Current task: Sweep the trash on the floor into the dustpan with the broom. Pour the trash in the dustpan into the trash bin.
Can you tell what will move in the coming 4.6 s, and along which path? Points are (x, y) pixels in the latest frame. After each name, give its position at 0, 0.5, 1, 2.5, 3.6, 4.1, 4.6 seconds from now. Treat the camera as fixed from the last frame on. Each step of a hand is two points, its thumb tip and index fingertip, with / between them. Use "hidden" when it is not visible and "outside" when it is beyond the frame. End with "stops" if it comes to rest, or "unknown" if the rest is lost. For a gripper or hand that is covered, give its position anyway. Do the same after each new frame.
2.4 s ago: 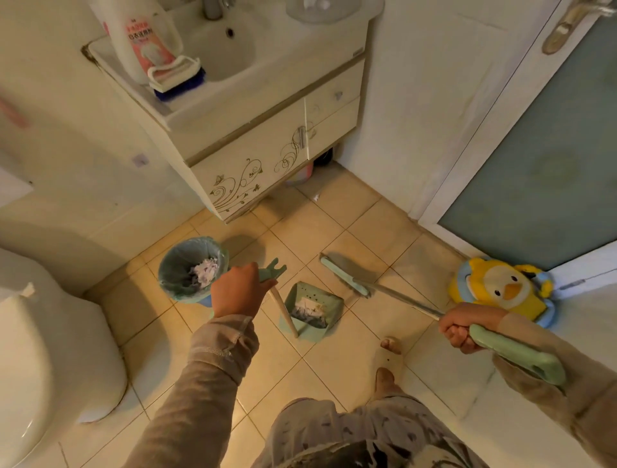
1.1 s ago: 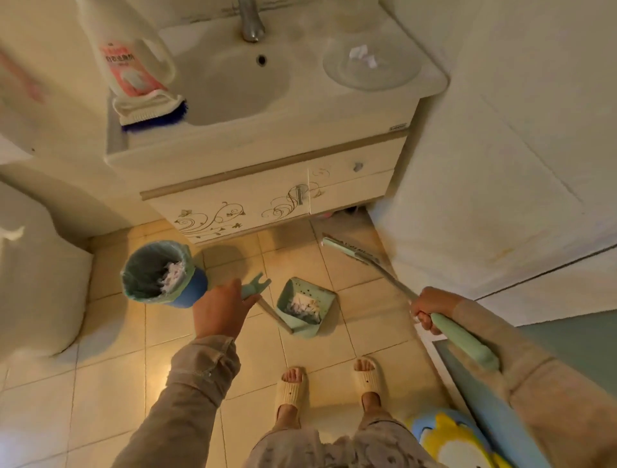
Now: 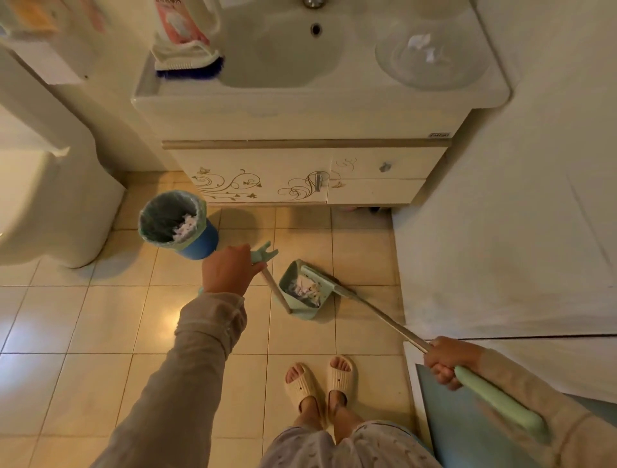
green broom with metal handle: (400, 330) (395, 295) (380, 315) (186, 379) (198, 372) (203, 370) (212, 374)
green long-handled dustpan: (302, 291) (299, 292) (287, 304) outside (42, 264) (13, 275) (43, 265)
pile of white paper scraps: (305, 289) (302, 290) (291, 300) outside (70, 267) (53, 278) (60, 281)
left hand: (264, 258)/(242, 255) (265, 266)/(243, 262) (245, 344)/(232, 343) outside (34, 406)/(28, 387) outside (42, 414)/(54, 383)
right hand: (431, 368)/(434, 361) (419, 327)/(418, 329) (402, 347)/(400, 345) (202, 393)/(198, 397) (202, 388)/(199, 397) (216, 386)/(211, 394) (227, 392)/(221, 399)

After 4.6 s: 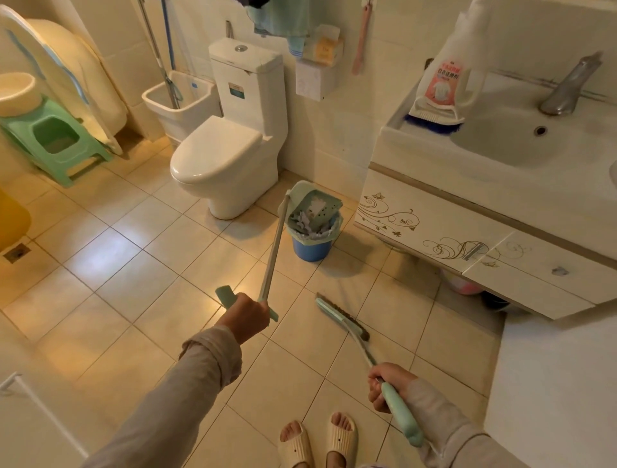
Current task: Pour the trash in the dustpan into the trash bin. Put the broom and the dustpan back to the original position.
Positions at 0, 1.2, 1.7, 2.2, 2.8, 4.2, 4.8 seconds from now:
green broom with metal handle: (369, 357) (372, 362) (373, 366) (374, 366) (359, 363) (308, 356) (202, 328)
green long-handled dustpan: (309, 209) (305, 211) (305, 212) (296, 210) (242, 270) (245, 383) (130, 423)
left hand: (255, 306)/(266, 291) (263, 291)/(274, 276) (255, 322)/(270, 311) (257, 290)/(246, 283) (202, 300)/(191, 323) (207, 407)/(194, 427) (61, 463)/outside
right hand: (370, 380)/(377, 381) (374, 383)/(382, 386) (375, 388)/(383, 389) (374, 388)/(382, 389) (359, 387)/(365, 392) (304, 354)/(297, 354) (213, 329)/(204, 329)

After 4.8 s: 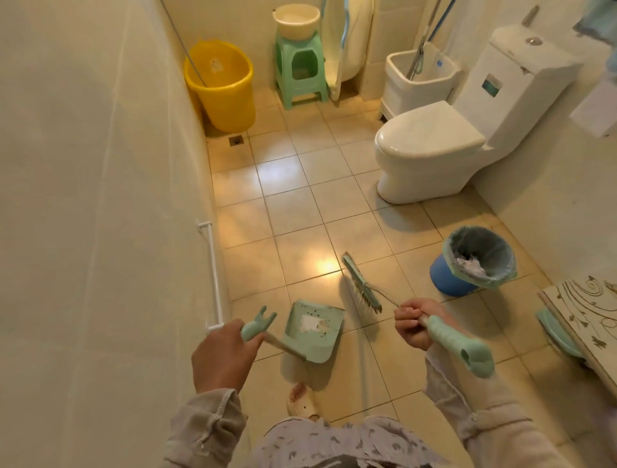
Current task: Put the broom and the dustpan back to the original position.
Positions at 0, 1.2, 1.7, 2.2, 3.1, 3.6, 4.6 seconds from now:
green broom with metal handle: (393, 303) (339, 128) (332, 100) (334, 62) (351, 23) (374, 12) outside
green long-handled dustpan: (310, 333) (271, 126) (266, 65) (292, 35) outside (364, 1) (417, 0)
left hand: (264, 323)/(249, 336) (238, 125)/(230, 133) (243, 59)/(234, 66) (264, 25)/(257, 31) outside outside outside
right hand: (398, 309)/(399, 306) (341, 125)/(341, 117) (331, 99)/(333, 90) (334, 59)/(336, 49) (347, 20)/(349, 11) (369, 4)/(373, 4) outside

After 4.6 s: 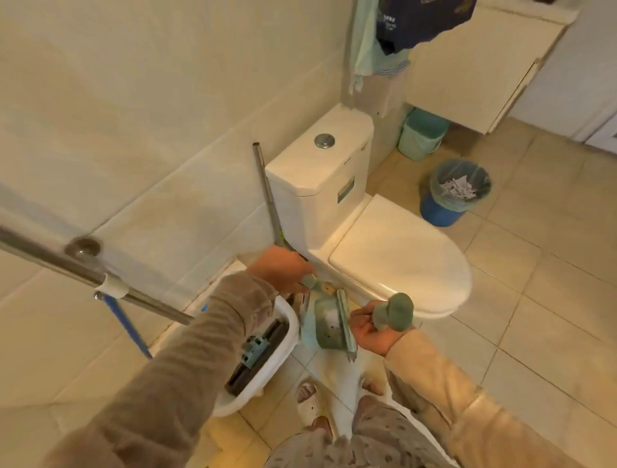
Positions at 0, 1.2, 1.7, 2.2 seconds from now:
green broom with metal handle: (368, 317) (310, 224) (289, 207) (264, 214)
green long-handled dustpan: (324, 317) (295, 278) (285, 272) (284, 276)
left hand: (308, 287)/(306, 273) (251, 207)/(264, 209) (241, 203)/(252, 196) (248, 207)/(256, 196)
right hand: (356, 306)/(369, 306) (312, 225)/(297, 214) (288, 204)/(275, 210) (284, 209)/(278, 205)

